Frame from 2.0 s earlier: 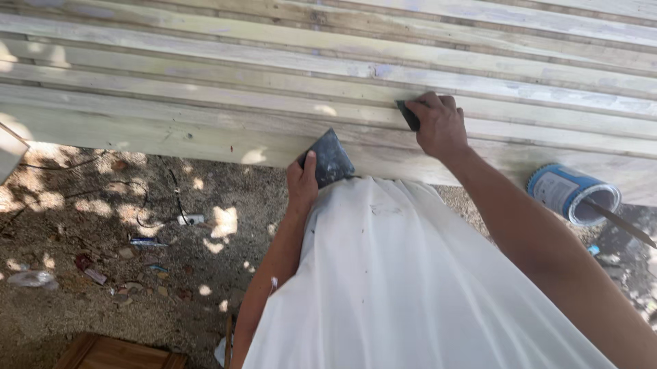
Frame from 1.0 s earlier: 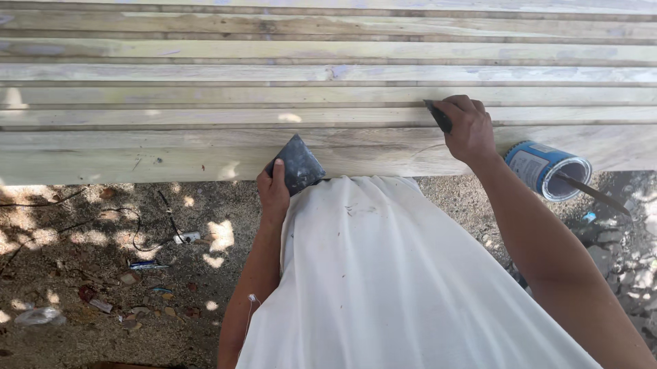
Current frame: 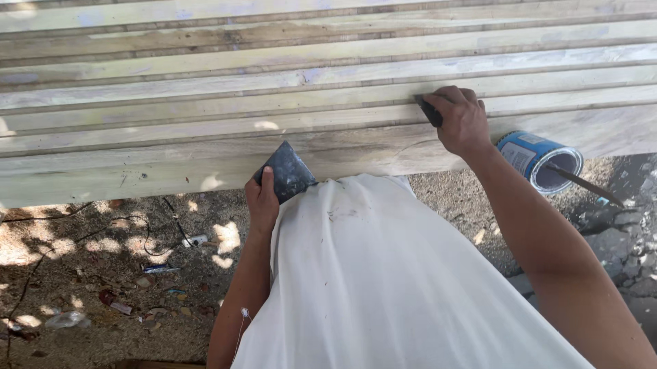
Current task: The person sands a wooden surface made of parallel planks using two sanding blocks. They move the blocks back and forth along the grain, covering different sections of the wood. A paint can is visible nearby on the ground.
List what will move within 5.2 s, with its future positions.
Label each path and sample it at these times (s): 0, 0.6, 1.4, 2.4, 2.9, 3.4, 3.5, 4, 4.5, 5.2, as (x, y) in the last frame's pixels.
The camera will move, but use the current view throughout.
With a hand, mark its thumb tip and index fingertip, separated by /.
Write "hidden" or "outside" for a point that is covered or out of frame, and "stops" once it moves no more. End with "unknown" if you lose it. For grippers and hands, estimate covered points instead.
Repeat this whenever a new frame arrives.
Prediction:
speckled blue-gray metal scraper: (285, 172) (296, 166) (298, 163) (288, 167) (342, 138) (368, 147) (365, 155) (323, 156) (322, 160) (321, 153)
dark metal scraper: (433, 110) (428, 111) (401, 114) (424, 74) (386, 168) (407, 166) (407, 169) (424, 112) (409, 107) (404, 92)
left hand: (266, 168)/(278, 183) (278, 163)/(289, 176) (282, 159)/(292, 171) (268, 164)/(284, 169) (319, 131)/(334, 146) (356, 149)/(363, 143) (354, 150)/(360, 147) (308, 149)/(315, 157) (310, 152)/(318, 156) (307, 145)/(314, 153)
right hand: (433, 113)/(422, 96) (427, 116)/(417, 102) (412, 119)/(397, 111) (425, 78)/(413, 65) (391, 163)/(383, 152) (411, 163)/(405, 161) (412, 166)/(407, 161) (433, 117)/(415, 100) (415, 114)/(401, 96) (421, 90)/(398, 91)

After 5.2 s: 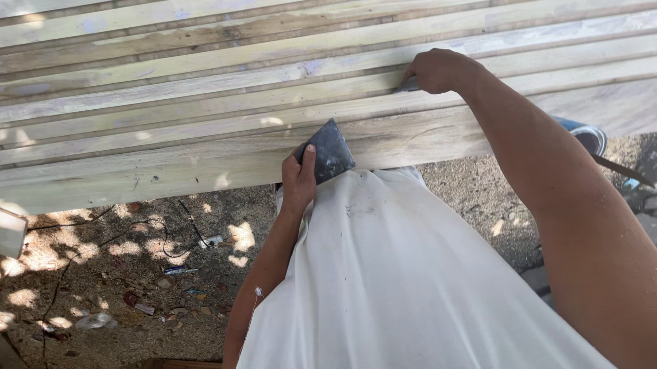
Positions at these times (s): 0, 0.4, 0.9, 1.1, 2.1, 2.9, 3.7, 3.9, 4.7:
speckled blue-gray metal scraper: (325, 153) (317, 157) (353, 139) (340, 135) (325, 154) (328, 154) (323, 159) (325, 156) (327, 154)
dark metal scraper: (411, 83) (435, 86) (396, 163) (416, 167) (425, 124) (414, 110) (435, 132) (431, 131) (441, 99)
left hand: (311, 145)/(319, 153) (299, 153)/(310, 154) (330, 133)/(348, 138) (319, 133)/(336, 132) (310, 150)/(320, 149) (315, 149)/(323, 147) (308, 152)/(317, 151) (312, 150)/(321, 153) (311, 148)/(320, 151)
right hand: (429, 80)/(405, 83) (443, 88)/(421, 82) (400, 163)/(388, 152) (416, 163)/(408, 156) (430, 133)/(410, 115) (430, 113)/(406, 114) (438, 131)/(424, 121) (439, 137)/(422, 122) (449, 104)/(425, 97)

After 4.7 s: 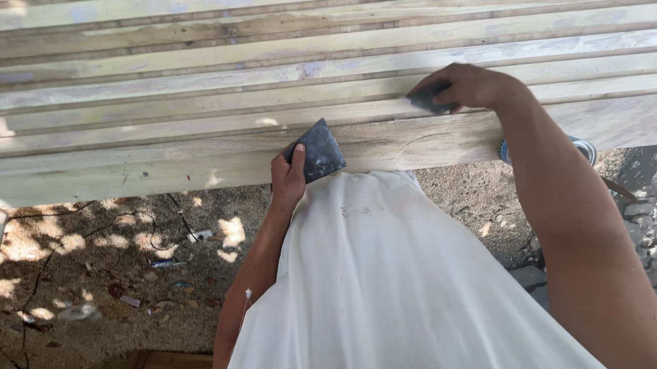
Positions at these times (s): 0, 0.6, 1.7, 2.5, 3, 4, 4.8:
speckled blue-gray metal scraper: (316, 152) (313, 152) (337, 124) (340, 131) (339, 139) (316, 153) (318, 154)
dark metal scraper: (431, 97) (407, 112) (388, 142) (409, 161) (408, 137) (406, 104) (408, 89)
left hand: (300, 145)/(309, 148) (301, 145)/(310, 145) (313, 121)/(331, 127) (316, 134)/(328, 127) (322, 141)/(330, 138) (303, 144)/(310, 154) (306, 147)/(309, 161)
right hand: (438, 102)/(415, 95) (420, 112)/(404, 108) (390, 139)/(384, 126) (417, 155)/(409, 149) (411, 144)/(406, 126) (416, 107)/(401, 92) (424, 91)/(400, 94)

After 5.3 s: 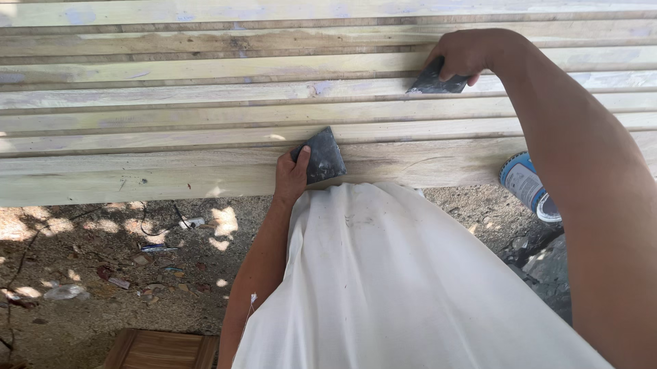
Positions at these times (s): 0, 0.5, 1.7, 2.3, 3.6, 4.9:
speckled blue-gray metal scraper: (319, 157) (319, 155) (347, 144) (361, 152) (331, 156) (328, 157)
dark metal scraper: (438, 78) (422, 88) (420, 184) (423, 153) (420, 88) (424, 71)
left hand: (308, 144)/(312, 156) (307, 145)/(313, 154) (320, 143)/(335, 134) (347, 154)/(351, 146) (319, 147)/(321, 162) (317, 146)/(318, 160)
right hand: (446, 76)/(428, 68) (437, 87)/(424, 84) (424, 180)/(415, 171) (427, 154)/(422, 145) (421, 93)/(409, 83) (437, 73)/(419, 70)

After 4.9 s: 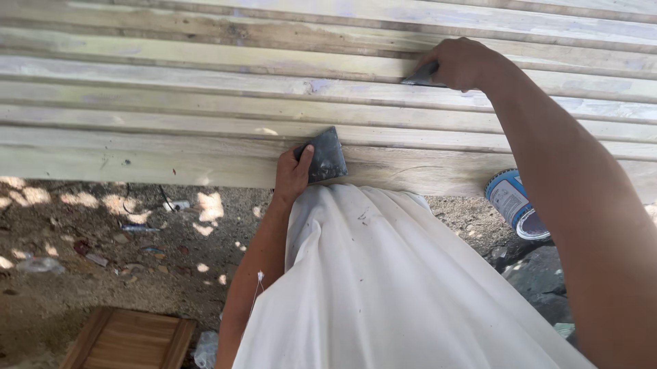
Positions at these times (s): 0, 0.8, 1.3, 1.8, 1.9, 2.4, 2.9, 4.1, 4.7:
speckled blue-gray metal scraper: (321, 157) (356, 121) (357, 139) (333, 139) (333, 137) (333, 137) (334, 141) (335, 134) (354, 140)
dark metal scraper: (425, 75) (398, 158) (403, 156) (432, 101) (426, 98) (419, 91) (415, 90) (459, 57) (425, 176)
left hand: (310, 145)/(311, 159) (333, 116)/(346, 122) (348, 140)/(355, 134) (321, 130)/(326, 135) (323, 131)/(326, 136) (323, 131)/(327, 136) (323, 132)/(327, 140) (322, 125)/(331, 130) (331, 136)/(345, 134)
right hand: (437, 79)/(419, 73) (398, 155)/(393, 142) (411, 151)/(403, 147) (442, 110)/(429, 86) (437, 107)/(423, 83) (424, 108)/(416, 78) (425, 97)/(411, 84) (459, 58)/(446, 41) (430, 171)/(420, 160)

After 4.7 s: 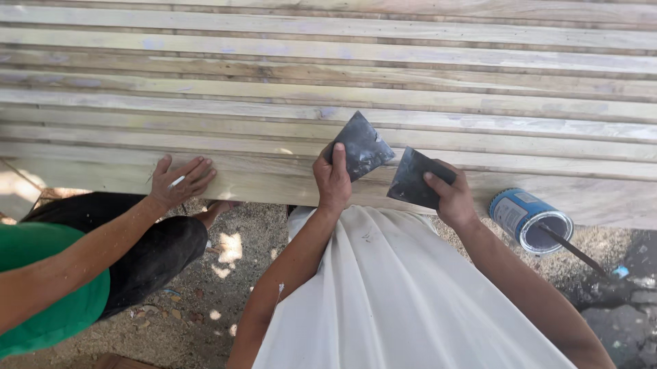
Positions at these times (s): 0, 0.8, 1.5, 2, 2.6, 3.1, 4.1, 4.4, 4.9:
speckled blue-gray metal scraper: (358, 148) (286, 124) (289, 120) (290, 121) stops
dark metal scraper: (420, 179) (428, 110) (411, 91) (415, 95) (408, 98) (410, 93) (420, 87) (420, 80) (420, 115)
left hand: (339, 142)/(351, 144) (292, 138)/(284, 118) (291, 144)/(292, 114) stops
right hand: (423, 174)/(415, 167) (432, 120)/(424, 102) (416, 95)/(408, 87) (419, 100)/(411, 90) (414, 104)/(405, 88) (423, 95)/(406, 93) (432, 85)/(421, 79) (425, 80)/(418, 75) (430, 124)/(411, 111)

